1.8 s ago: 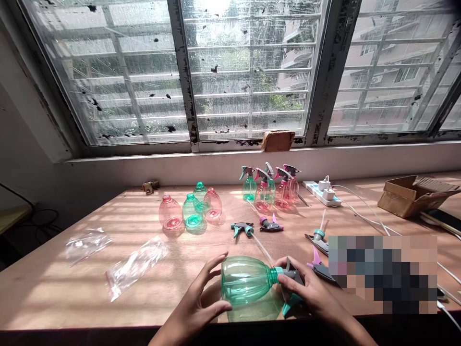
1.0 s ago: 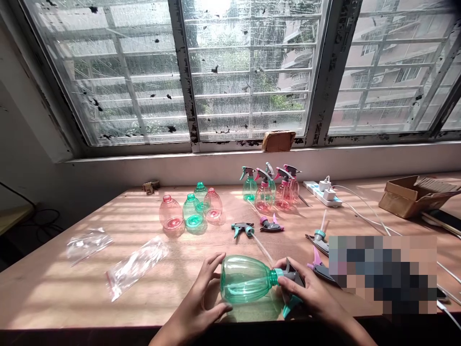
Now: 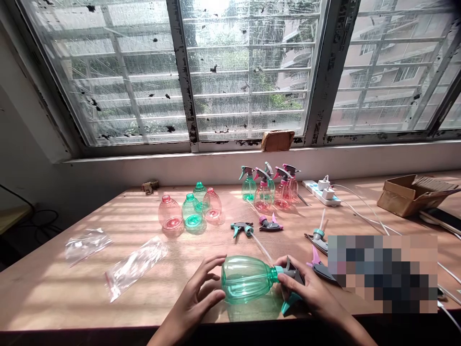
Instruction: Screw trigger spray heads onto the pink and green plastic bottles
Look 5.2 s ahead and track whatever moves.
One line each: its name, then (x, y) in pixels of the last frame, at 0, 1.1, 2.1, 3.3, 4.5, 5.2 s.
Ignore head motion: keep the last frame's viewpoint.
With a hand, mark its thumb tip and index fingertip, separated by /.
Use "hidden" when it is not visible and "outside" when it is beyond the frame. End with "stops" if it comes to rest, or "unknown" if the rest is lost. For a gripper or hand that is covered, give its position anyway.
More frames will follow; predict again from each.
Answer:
left hand: (223, 291)/(226, 263) (220, 289)/(227, 267) (228, 307)/(226, 257) (227, 302)/(227, 260) (228, 311)/(228, 264) (226, 299)/(226, 260)

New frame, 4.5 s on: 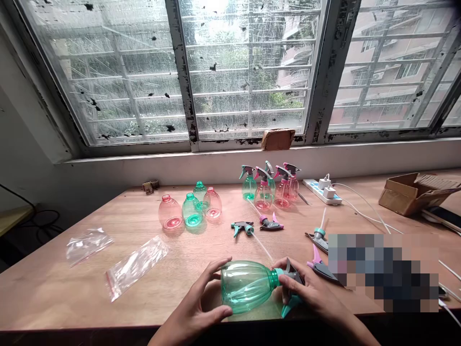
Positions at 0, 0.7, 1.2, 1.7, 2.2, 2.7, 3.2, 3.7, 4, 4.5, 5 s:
green plastic bottle: (247, 285) (246, 285) (248, 282) (247, 284) (246, 284) (246, 286) (246, 288) (251, 292) (250, 287) (252, 291) (257, 273)
grey and teal trigger spray head: (291, 279) (291, 279) (291, 280) (291, 281) (290, 280) (290, 281) (290, 282) (295, 283) (294, 280) (295, 282) (305, 264)
left hand: (228, 310)/(228, 263) (226, 298)/(226, 259) (225, 299)/(225, 258) (230, 314)/(228, 261) (230, 303)/(225, 259) (232, 317)/(230, 263) (233, 315)/(227, 262) (240, 330)/(232, 266) (239, 326)/(231, 262) (240, 328)/(231, 266) (236, 314)/(224, 255)
right hand: (279, 275)/(274, 273) (278, 276)/(274, 274) (278, 277)/(274, 276) (277, 276)/(273, 275) (278, 276)/(274, 275) (278, 277)/(276, 278) (286, 264)/(273, 277) (287, 260)/(276, 276) (288, 259)/(278, 267) (288, 262)/(277, 278) (308, 270)/(301, 255)

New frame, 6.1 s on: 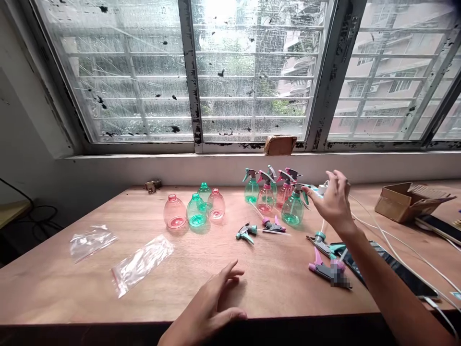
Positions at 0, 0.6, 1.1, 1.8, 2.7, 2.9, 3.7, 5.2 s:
pink plastic bottle: (216, 206) (217, 209) (226, 228) (244, 273) (247, 277) (247, 278) (232, 255) (247, 266)
grey and pink trigger spray head: (274, 227) (274, 227) (274, 227) (274, 227) (276, 229) (281, 236) (316, 250) (290, 263)
left hand: (241, 318)/(238, 262) (244, 314)/(249, 283) (234, 291)/(216, 245) (238, 302)/(229, 255) (241, 311)/(231, 257) (241, 310)/(229, 255) (227, 269)/(216, 248) (233, 286)/(225, 250)
right hand: (303, 187)/(323, 173) (211, 209)/(217, 192) unknown

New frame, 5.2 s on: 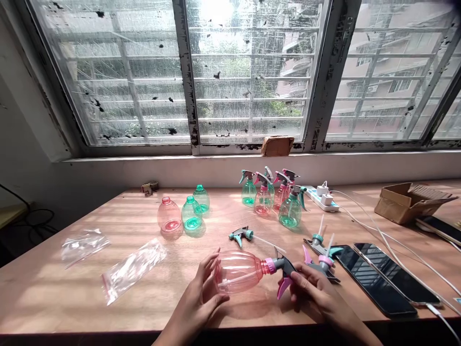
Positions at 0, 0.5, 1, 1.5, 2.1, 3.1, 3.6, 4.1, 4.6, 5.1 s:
pink plastic bottle: (240, 271) (240, 275) (251, 290) (252, 291) (252, 285) (251, 287) stops
grey and pink trigger spray head: (284, 268) (285, 272) (300, 289) (300, 291) (298, 289) (298, 287) stops
left hand: (225, 292)/(218, 255) (223, 286)/(223, 259) (232, 311)/(229, 268) (232, 318)/(230, 268) (227, 295)/(227, 261) (229, 314)/(226, 264) (233, 319)/(233, 270) (228, 307)/(227, 264) (238, 342)/(232, 263) (233, 324)/(230, 263)
right hand: (292, 273)/(287, 281) (289, 281)/(286, 284) (294, 294)/(283, 281) (293, 292)/(284, 285) (291, 291)/(283, 282) (291, 289)/(282, 278) (292, 287)/(281, 277) stops

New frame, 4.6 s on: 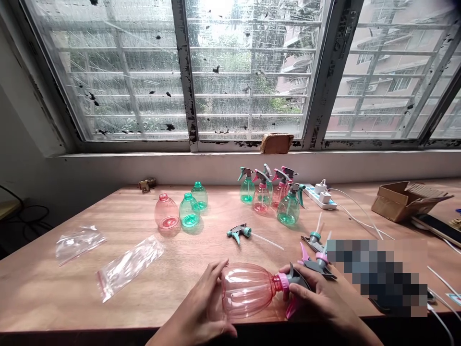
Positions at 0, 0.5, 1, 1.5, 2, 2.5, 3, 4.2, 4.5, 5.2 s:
pink plastic bottle: (249, 289) (250, 287) (250, 289) (250, 281) (249, 284) (251, 280) (251, 285) (253, 287) (253, 289) (253, 285)
left hand: (234, 338)/(229, 260) (230, 320)/(227, 261) (228, 309)/(226, 264) (225, 295)/(224, 257) (231, 316)/(228, 269) (228, 301)/(226, 261) (224, 295)/(223, 259) (234, 321)/(232, 267) (228, 305)/(230, 265) (230, 319)/(224, 258)
right hand: (287, 284)/(279, 274) (290, 282)/(281, 276) (290, 281)/(282, 276) (289, 282)/(282, 276) (289, 283)/(280, 275) (288, 282)/(281, 278) (288, 280)/(281, 277) (291, 274)/(282, 275) stops

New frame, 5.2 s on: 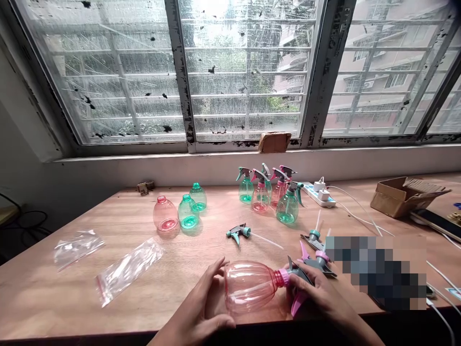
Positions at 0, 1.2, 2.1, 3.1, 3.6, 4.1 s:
left hand: (230, 321)/(223, 259) (234, 298)/(232, 259) (239, 315)/(237, 263) (232, 305)/(236, 260) (232, 308)/(232, 257) (237, 308)/(238, 264)

